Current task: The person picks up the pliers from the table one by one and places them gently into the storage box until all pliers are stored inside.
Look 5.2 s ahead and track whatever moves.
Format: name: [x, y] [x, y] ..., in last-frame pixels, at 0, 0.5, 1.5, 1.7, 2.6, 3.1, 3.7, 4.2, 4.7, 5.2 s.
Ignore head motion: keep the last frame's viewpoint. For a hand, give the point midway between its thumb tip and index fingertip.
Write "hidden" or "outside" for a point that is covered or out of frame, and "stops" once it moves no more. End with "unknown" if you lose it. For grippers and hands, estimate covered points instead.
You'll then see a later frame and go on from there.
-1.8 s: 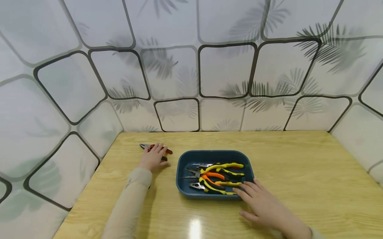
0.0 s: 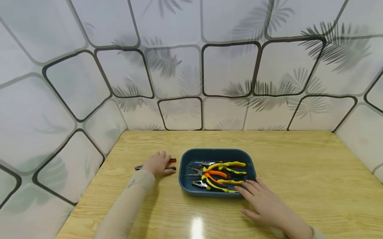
red and black handled pliers: [156, 166] [156, 167] [153, 166] [153, 164] [162, 158] [168, 156] [178, 155] [189, 152] [198, 153] [202, 154]
left hand: [171, 166] [172, 167] [170, 165] [170, 163] [181, 158] [187, 157] [197, 155] [208, 154] [216, 156] [220, 158]

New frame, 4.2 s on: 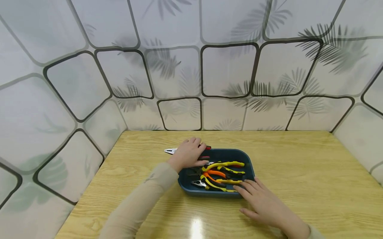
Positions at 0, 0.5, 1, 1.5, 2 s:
red and black handled pliers: [188, 152] [197, 152] [201, 154] [206, 156] [206, 160]
left hand: [206, 154] [215, 155] [218, 158] [222, 161] [220, 163]

